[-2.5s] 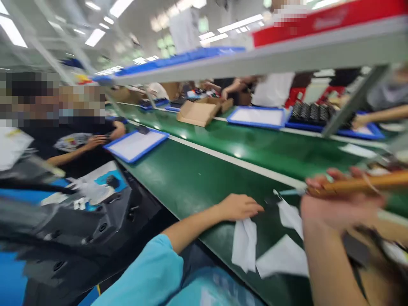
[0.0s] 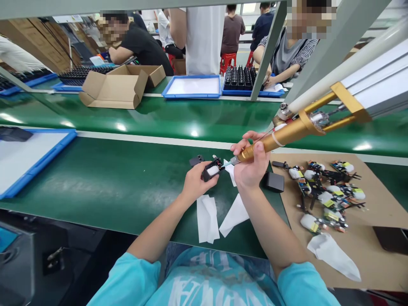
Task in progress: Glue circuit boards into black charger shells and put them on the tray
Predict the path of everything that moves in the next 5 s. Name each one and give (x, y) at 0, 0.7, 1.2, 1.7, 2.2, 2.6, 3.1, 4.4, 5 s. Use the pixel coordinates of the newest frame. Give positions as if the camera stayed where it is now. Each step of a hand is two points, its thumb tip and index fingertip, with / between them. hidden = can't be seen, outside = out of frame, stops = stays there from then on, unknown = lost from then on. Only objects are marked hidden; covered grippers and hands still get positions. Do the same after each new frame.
gold pneumatic glue dispenser: (286, 136) (286, 137) (288, 140) (290, 133) (289, 129) (288, 128) (289, 128) (294, 130) (293, 130)
black charger shell: (196, 161) (196, 161) (196, 161) (196, 161) (196, 161) (196, 161) (202, 163) (188, 173) (190, 177)
black charger shell: (212, 170) (215, 171) (219, 173) (213, 174) (213, 174) (213, 176) (209, 174) (202, 171) (204, 173)
left hand: (215, 175)/(213, 164) (218, 177)/(216, 165) (224, 179)/(220, 165) (216, 181)/(217, 168) (215, 176)/(223, 164) (219, 177)/(222, 172) (214, 173)/(215, 163) (175, 165)/(195, 147) (178, 174)/(196, 150)
right hand: (259, 142)/(257, 138) (266, 147)/(259, 136) (263, 152)/(253, 143) (292, 144)/(266, 131) (292, 138)/(274, 129) (294, 137)/(276, 128) (293, 137)/(275, 129) (289, 139)/(273, 136) (291, 139)/(272, 137)

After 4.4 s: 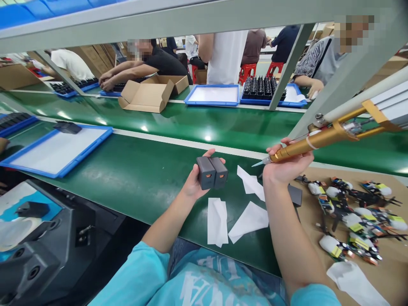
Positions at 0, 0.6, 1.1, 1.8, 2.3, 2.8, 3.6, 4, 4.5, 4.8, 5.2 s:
black charger shell: (205, 173) (207, 177) (209, 178) (220, 167) stops
black charger shell: (219, 173) hidden hidden (222, 173) (227, 178) hidden hidden (193, 168) (193, 173) (191, 173) hidden
left hand: (196, 164)/(214, 150) (198, 172)/(215, 152) (202, 178)/(216, 155) (228, 179)/(226, 159) (220, 180)/(225, 163) (218, 189)/(218, 174) (215, 183)/(217, 181) (200, 169)/(196, 161) (199, 173)/(194, 158) (198, 171)/(185, 148) (193, 167)/(202, 149)

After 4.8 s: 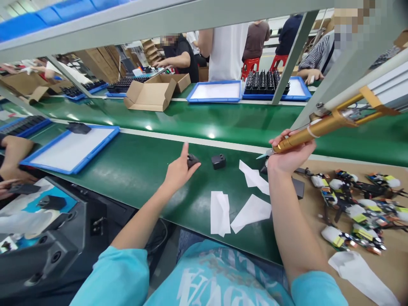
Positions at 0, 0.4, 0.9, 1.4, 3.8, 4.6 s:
gold pneumatic glue dispenser: (315, 130) (318, 131) (319, 130) (321, 130) (288, 135) (306, 133)
black charger shell: (193, 162) (198, 176) (199, 179) (221, 178) (160, 119) (160, 119)
black charger shell: hidden (265, 167) (265, 167) (265, 167) (242, 148) (226, 166)
left hand: (200, 164)/(187, 143) (195, 157)/(204, 142) (201, 164)/(203, 141) (231, 180)/(234, 163) (244, 160)/(243, 134) (227, 174)/(231, 158)
right hand: (313, 138)/(292, 137) (318, 138)/(296, 137) (318, 138)/(296, 136) (318, 138)/(297, 137) (292, 139)/(273, 140) (297, 140)/(278, 140)

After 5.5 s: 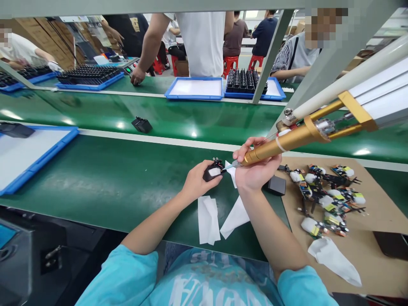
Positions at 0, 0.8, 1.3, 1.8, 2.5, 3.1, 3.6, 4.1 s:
black charger shell: (214, 170) (221, 175) (221, 173) (208, 169) (212, 168) (210, 173) (208, 171) (207, 169)
left hand: (220, 177)/(216, 166) (227, 182)/(224, 168) (228, 180)/(223, 165) (215, 174)/(213, 162) (214, 172)/(219, 157) (217, 173)/(221, 168) (218, 174)/(222, 169) (207, 161)/(210, 154)
right hand: (278, 148)/(258, 143) (274, 150)/(260, 143) (273, 152)/(259, 141) (280, 144)/(268, 138) (281, 146)/(267, 139) (278, 146)/(268, 138) stops

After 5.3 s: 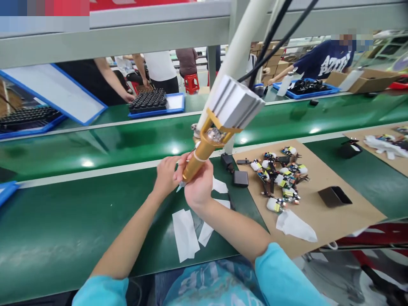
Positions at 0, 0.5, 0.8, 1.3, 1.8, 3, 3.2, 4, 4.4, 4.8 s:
gold pneumatic glue dispenser: (203, 153) (189, 166) (192, 166) (209, 147) (214, 145) (216, 144) (216, 144) (214, 146) (211, 148) (209, 150)
black charger shell: (228, 162) (232, 160) (212, 171) (173, 194) (161, 194) (142, 192) (137, 192) (140, 194) (145, 199) (139, 202)
right hand: (206, 155)/(190, 160) (198, 165)/(178, 172) (202, 162)/(181, 168) (209, 153)/(193, 155) (213, 150)/(198, 151) (213, 150)/(197, 149) (213, 151)/(196, 150) (216, 151)/(194, 149) (216, 155)/(193, 151) (208, 160)/(192, 159)

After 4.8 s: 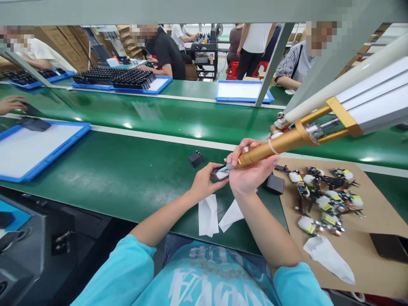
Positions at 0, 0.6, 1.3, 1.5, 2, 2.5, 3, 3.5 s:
gold pneumatic glue dispenser: (279, 144) (284, 137) (281, 137) (281, 137) (282, 137) (282, 136) (283, 136) (288, 135)
black charger shell: (196, 159) (196, 159) (196, 159) (196, 159) (197, 156) (196, 156) (194, 162) (193, 167)
black charger shell: (221, 172) (213, 172) (212, 173) (213, 173) (211, 169) (202, 161) (206, 164) (205, 166)
left hand: (227, 180)/(223, 168) (216, 178)/(216, 168) (219, 176)/(223, 170) (220, 175)/(225, 171) (216, 172)/(216, 162) (207, 162)/(202, 144) (187, 149)/(199, 146) (185, 155)/(198, 150)
right hand: (276, 153)/(252, 147) (294, 149)/(265, 134) (287, 144)/(266, 133) (287, 144)/(266, 133) (287, 144)/(267, 133) (291, 143)/(268, 133) (291, 141)/(269, 134) (290, 141)/(268, 139)

